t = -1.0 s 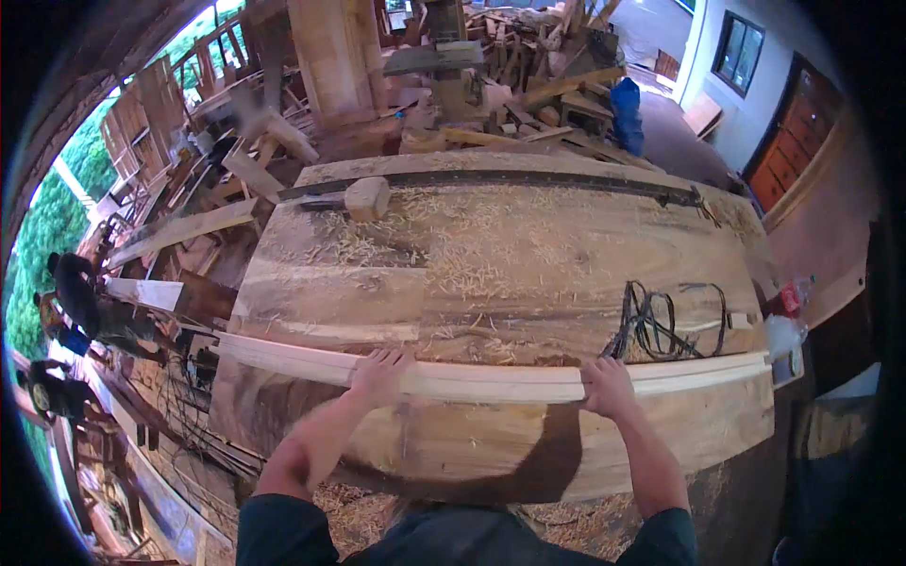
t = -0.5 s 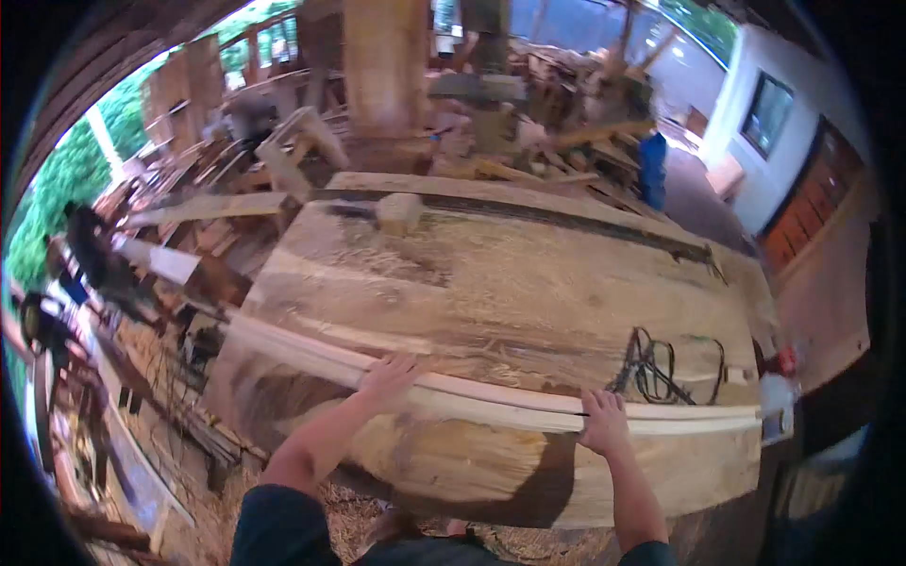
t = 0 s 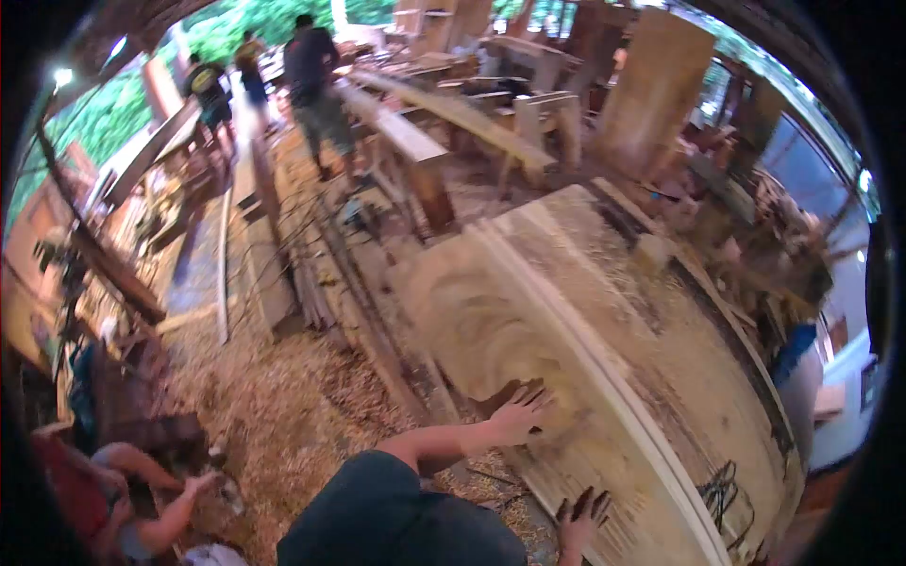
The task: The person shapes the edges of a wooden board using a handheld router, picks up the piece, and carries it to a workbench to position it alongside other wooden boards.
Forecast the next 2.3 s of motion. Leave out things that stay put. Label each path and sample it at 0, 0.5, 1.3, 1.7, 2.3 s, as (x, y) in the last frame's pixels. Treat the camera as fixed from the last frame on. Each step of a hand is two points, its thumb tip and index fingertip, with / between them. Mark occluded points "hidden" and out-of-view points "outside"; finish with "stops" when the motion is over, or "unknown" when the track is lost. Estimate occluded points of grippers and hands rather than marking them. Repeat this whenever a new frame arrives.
left hand: (542, 434)/(553, 399) (337, 441)/(335, 442) (332, 420)/(331, 428) (336, 345)/(339, 351) (331, 327)/(329, 331)
right hand: (565, 507)/(595, 489) (580, 489)/(596, 475) (397, 313)/(410, 284) (413, 325)/(420, 297) (409, 311)/(418, 293)

